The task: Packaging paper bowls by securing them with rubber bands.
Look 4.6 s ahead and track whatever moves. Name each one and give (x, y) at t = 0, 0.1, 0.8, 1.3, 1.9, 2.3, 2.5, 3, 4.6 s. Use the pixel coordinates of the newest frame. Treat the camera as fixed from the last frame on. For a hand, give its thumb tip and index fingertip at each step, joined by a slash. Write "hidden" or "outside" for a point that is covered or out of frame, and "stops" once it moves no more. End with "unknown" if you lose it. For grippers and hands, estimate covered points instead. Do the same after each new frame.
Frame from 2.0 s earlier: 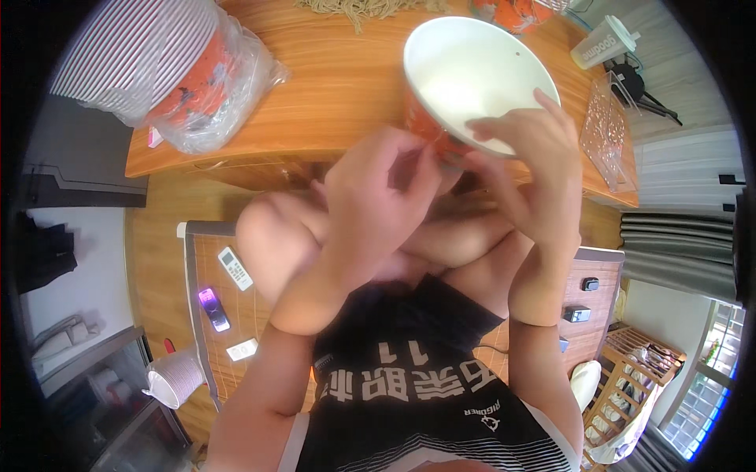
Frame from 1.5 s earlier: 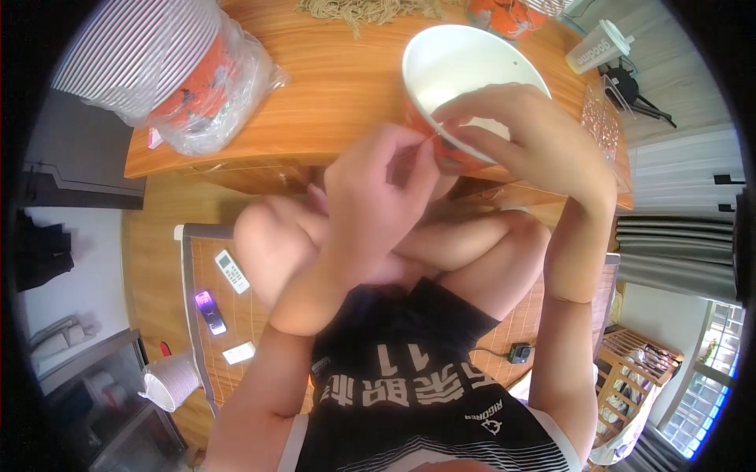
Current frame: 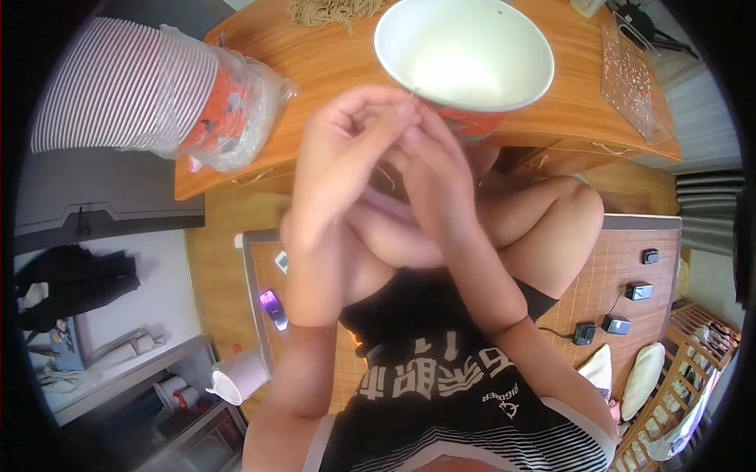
orange paper bowl with white interior: (464, 65) (464, 65) (464, 65) (464, 65) (464, 65) (464, 65) (464, 65) (467, 49) (452, 53)
piece of tan twine: (412, 97) (420, 92) (449, 91) (439, 89) (450, 91) (457, 91) (456, 90) stops
left hand: (408, 111)/(414, 107) (414, 107)/(418, 100) (444, 106)/(445, 107) (436, 103)/(438, 102) (447, 103)/(441, 96) (447, 107)/(446, 97) (446, 109)/(447, 96) (445, 109)/(448, 95) (437, 104)/(433, 93)
right hand: (411, 125)/(392, 101) (437, 110)/(408, 91) (433, 128)/(427, 118) (449, 120)/(428, 108) (452, 122)/(453, 112) (483, 119)/(484, 100) (483, 106)/(473, 84) (470, 103)/(467, 92) (479, 92)/(463, 88)

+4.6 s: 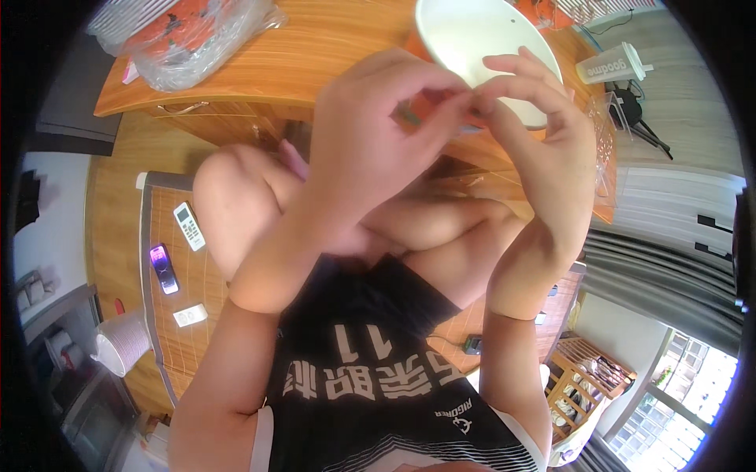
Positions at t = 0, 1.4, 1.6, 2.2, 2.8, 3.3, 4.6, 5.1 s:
orange paper bowl with white interior: (481, 59) (475, 54) (478, 54) (474, 59) (472, 55) (468, 49) (501, 39) (501, 39)
piece of tan twine: (472, 94) (465, 84) (467, 85) (453, 88) (438, 87) (424, 87) outside (484, 9)
left hand: (453, 99)/(459, 88) (449, 95)/(456, 85) (447, 92)/(453, 81) (438, 102)/(435, 89) (425, 92)/(428, 87) (404, 99)/(408, 73) unknown
right hand: (496, 107)/(483, 97) (483, 90)/(474, 87) (486, 92)/(476, 90) (477, 88)/(466, 77) (459, 101)/(454, 80) (489, 109)/(482, 85) (556, 148)/(577, 126) (507, 103)/(523, 85)

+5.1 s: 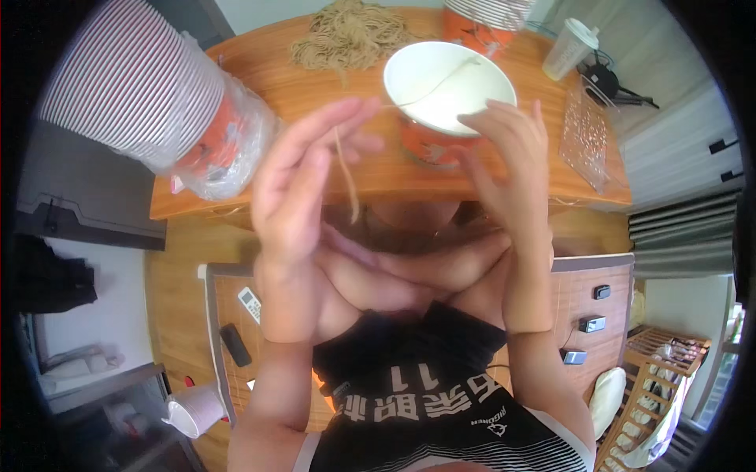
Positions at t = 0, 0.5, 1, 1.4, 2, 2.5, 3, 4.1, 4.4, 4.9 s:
piece of tan twine: (396, 105) (370, 94) (399, 85) (397, 93) (400, 92) (400, 93) (401, 92) (400, 90) (405, 87) (394, 89)
left hand: (320, 153)/(349, 100) (318, 141)/(339, 93) (374, 203)/(388, 142) (403, 164)/(403, 152) (403, 146)/(399, 148) (402, 149)/(402, 145) (401, 143)/(399, 141) (413, 134)/(407, 136) (410, 135)/(407, 132) (403, 125)/(408, 126)
right hand: (467, 149)/(471, 130) (336, 194)/(353, 136) (391, 215)/(389, 177) (434, 164)/(420, 147) (462, 107)/(454, 98) (444, 113)/(432, 107) (441, 110)/(425, 105) (442, 119)/(432, 115) (446, 104)/(443, 101) (414, 144)/(414, 144)

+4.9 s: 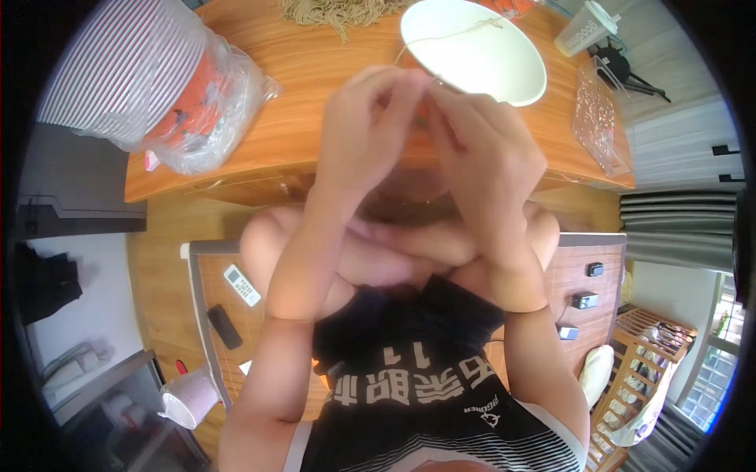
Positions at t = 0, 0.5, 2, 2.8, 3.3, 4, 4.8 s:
piece of tan twine: (416, 42) (441, 30) (422, 30) (428, 27) (447, 41) (430, 42) (429, 41)
left hand: (425, 83)/(427, 86) (423, 81)/(421, 78) (425, 81)/(428, 82) (440, 78)/(434, 74) (449, 93)/(450, 86) (449, 98)/(450, 89) (442, 102)/(438, 96)
right hand: (437, 107)/(438, 106) (434, 112)/(416, 91) (427, 99)/(429, 89) (442, 103)/(451, 92) (478, 99)/(481, 89) (473, 101)/(472, 91) (455, 108)/(445, 103)

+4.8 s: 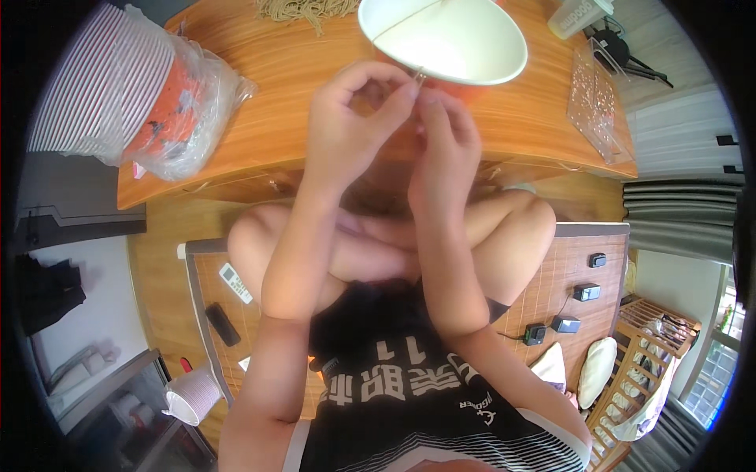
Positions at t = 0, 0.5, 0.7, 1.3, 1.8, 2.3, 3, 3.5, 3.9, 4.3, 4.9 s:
orange paper bowl with white interior: (442, 47) (442, 47) (442, 47) (442, 47) (442, 47) (428, 45) (425, 49) (429, 54) (434, 52) (431, 54) (467, 25)
piece of tan twine: (393, 27) (391, 28) (390, 28) (394, 31) (391, 30) (395, 27) (399, 30) (409, 55) (399, 51) (399, 46) outside
left hand: (411, 91)/(407, 85) (414, 83)/(410, 79) (411, 84)/(412, 78) (413, 90)/(415, 77) (400, 88)/(405, 76) (405, 70)/(406, 60) (407, 73)/(406, 62) (403, 49)/(396, 46) (400, 30)/(392, 24) (405, 32)/(395, 24) outside
right hand: (427, 96)/(416, 91) (409, 103)/(410, 100) (426, 98)/(434, 91) (436, 86)/(438, 77) (434, 91)/(431, 77) (437, 76)/(434, 67) (438, 71)/(428, 67) (415, 76)/(418, 52) (407, 73)/(412, 61) (404, 69)/(409, 61) (473, 74)/(477, 64)

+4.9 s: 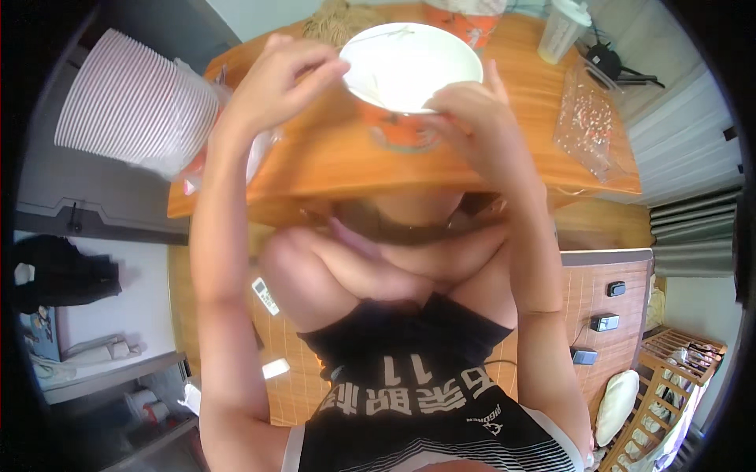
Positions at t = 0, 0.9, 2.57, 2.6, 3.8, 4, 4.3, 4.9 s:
orange paper bowl with white interior: (410, 83) hidden outside outside outside outside hidden hidden
orange paper bowl with white interior: hidden hidden (83, 96) (84, 94) (330, 15) (409, 87) (424, 112) (431, 107)

